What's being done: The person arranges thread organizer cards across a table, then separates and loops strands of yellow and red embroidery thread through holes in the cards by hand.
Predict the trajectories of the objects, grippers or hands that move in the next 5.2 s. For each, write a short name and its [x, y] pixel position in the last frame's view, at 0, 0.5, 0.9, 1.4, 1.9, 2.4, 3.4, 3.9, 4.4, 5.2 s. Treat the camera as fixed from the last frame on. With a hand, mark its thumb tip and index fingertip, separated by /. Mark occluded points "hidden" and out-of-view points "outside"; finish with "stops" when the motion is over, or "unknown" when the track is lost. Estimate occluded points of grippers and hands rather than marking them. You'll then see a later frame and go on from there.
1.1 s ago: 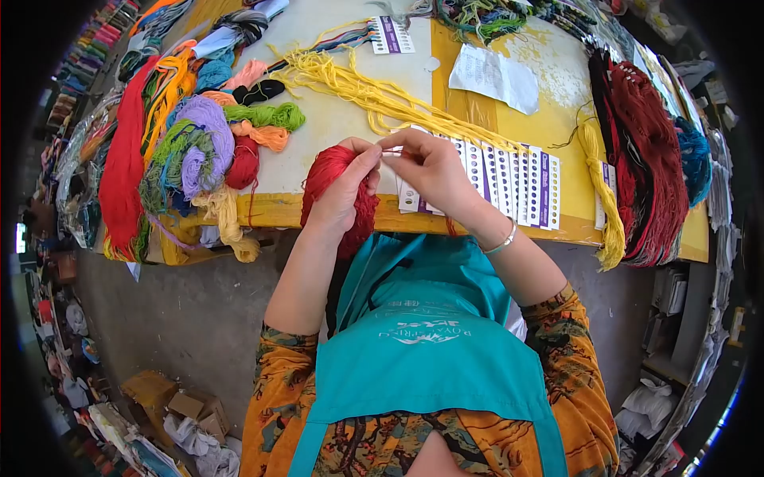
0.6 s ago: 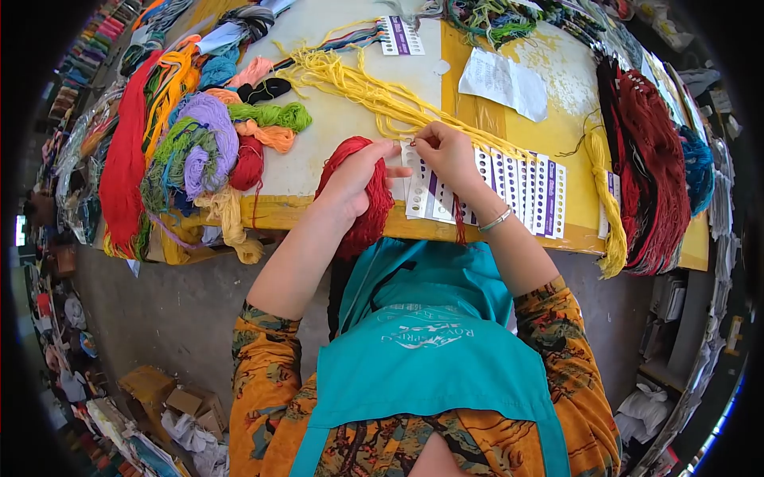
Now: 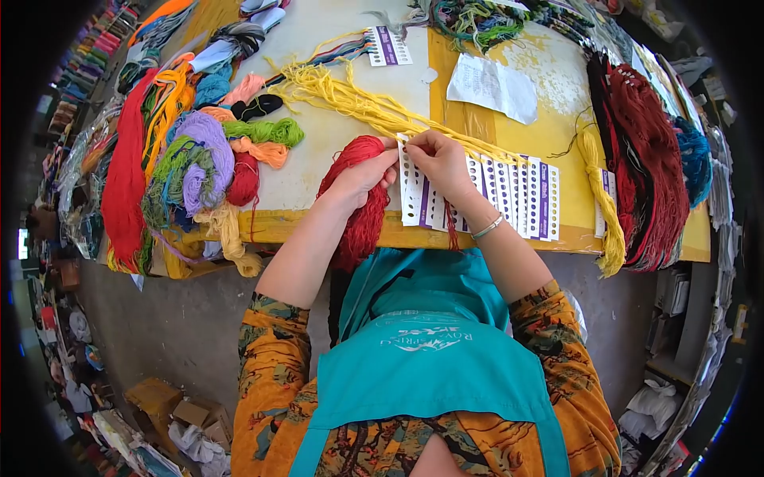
red embroidery thread skein: [358, 205] [343, 204] [355, 200] [264, 193] [324, 195] [280, 225] [262, 253] [331, 239] [330, 231] [332, 228]
red thread strand: [449, 217] [451, 218] [451, 216] [325, 125] [314, 124] [318, 131] [322, 129] stops
left hand: [400, 149]/[404, 150] [378, 151]/[380, 153] [403, 149]/[401, 164] [232, 92]/[224, 102] [321, 126]/[339, 110] [302, 185]/[307, 170] [227, 223]/[252, 193] [343, 200]/[377, 186] [366, 209]/[366, 184] [368, 205]/[370, 183]
right hand: [409, 149]/[410, 149] [397, 156]/[406, 151] [400, 141]/[407, 143] [407, 155]/[411, 145] [404, 153]/[404, 150] [407, 158]/[406, 155] [401, 159]/[402, 157] [362, 227]/[362, 224] [380, 206]/[380, 208] [384, 203]/[385, 205]

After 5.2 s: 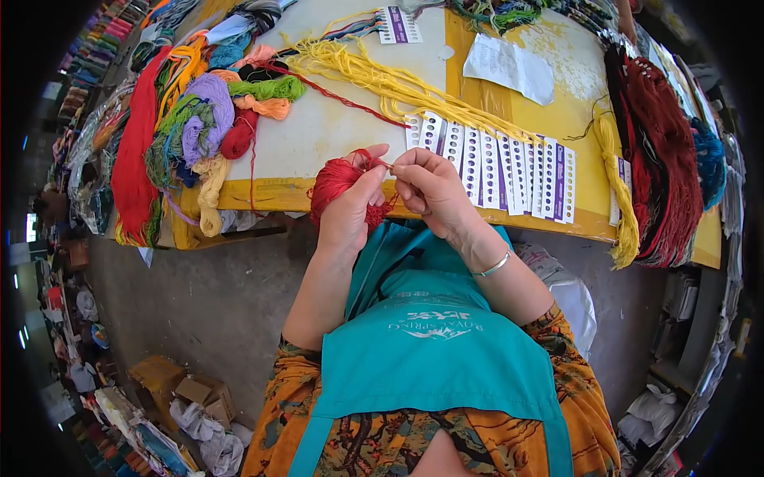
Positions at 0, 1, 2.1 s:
red embroidery thread skein: [343, 191] [280, 248] [363, 171]
red thread strand: [380, 163] [470, 252] [487, 212]
left hand: [380, 168]/[383, 148] [209, 242]/[210, 246] [414, 125]/[416, 131]
right hand: [396, 166]/[398, 169] [629, 244]/[625, 257] [433, 131]/[434, 132]

